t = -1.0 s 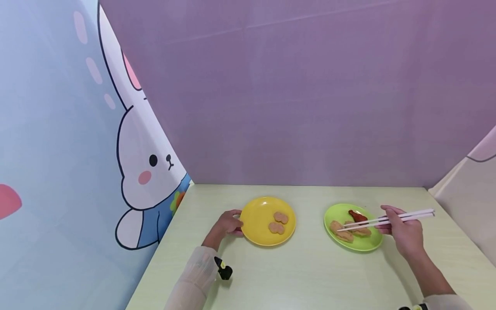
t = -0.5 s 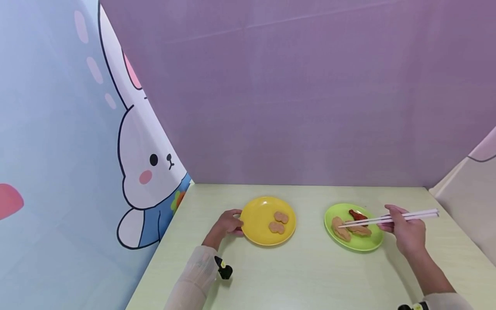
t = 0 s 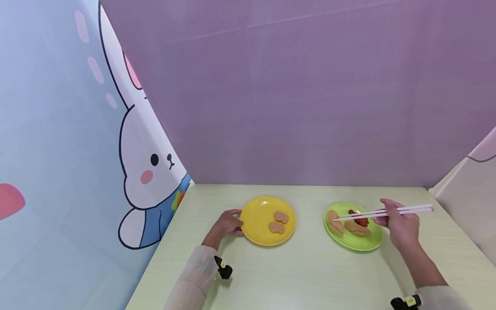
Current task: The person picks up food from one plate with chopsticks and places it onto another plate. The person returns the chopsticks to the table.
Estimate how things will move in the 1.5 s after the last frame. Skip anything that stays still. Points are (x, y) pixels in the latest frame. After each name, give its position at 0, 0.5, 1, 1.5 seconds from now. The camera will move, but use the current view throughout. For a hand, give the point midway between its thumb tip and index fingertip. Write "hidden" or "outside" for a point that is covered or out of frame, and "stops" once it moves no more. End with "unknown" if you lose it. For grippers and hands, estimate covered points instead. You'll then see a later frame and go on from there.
white chopsticks: (384, 213) (365, 206) (347, 204) (329, 204)
tan chicken wing: (336, 221) (320, 216) (305, 215) (290, 218)
right hand: (383, 201) (365, 193) (347, 191) (328, 192)

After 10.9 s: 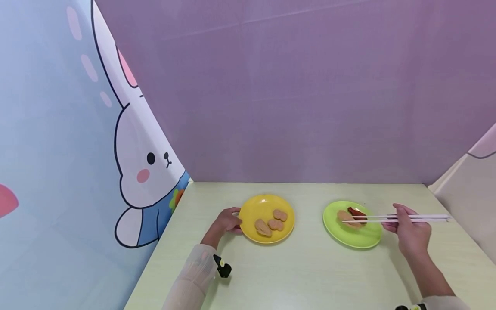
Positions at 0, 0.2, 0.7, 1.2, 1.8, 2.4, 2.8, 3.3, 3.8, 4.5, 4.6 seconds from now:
white chopsticks: (395, 219) (391, 217) (378, 214) (360, 209) (340, 204) (321, 202) (306, 203) (296, 205) (291, 206) stops
tan chicken wing: (350, 220) (346, 218) (334, 215) (320, 210) (304, 208) (288, 208) (276, 208) (268, 211) (263, 210) stops
right hand: (396, 205) (391, 204) (379, 200) (362, 195) (341, 191) (322, 190) (308, 190) (297, 193) (291, 194) stops

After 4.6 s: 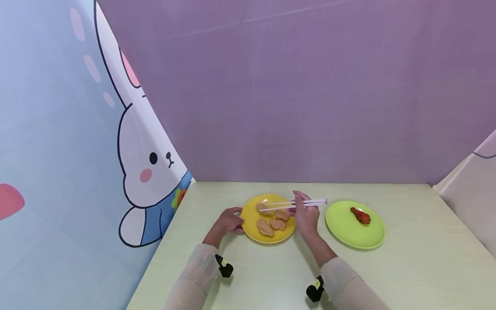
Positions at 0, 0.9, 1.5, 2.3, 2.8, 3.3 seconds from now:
white chopsticks: (294, 205) (317, 203) (340, 203) (368, 204) (384, 209) (401, 217)
right hand: (295, 193) (318, 191) (340, 191) (367, 191) (383, 196) (401, 202)

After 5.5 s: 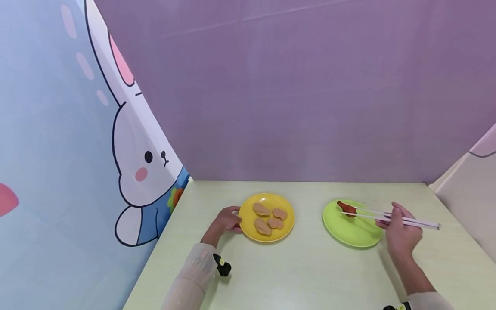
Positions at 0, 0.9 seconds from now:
white chopsticks: (391, 218) (364, 208)
red-brown chicken drumstick: (347, 208) (324, 202)
right hand: (394, 204) (367, 196)

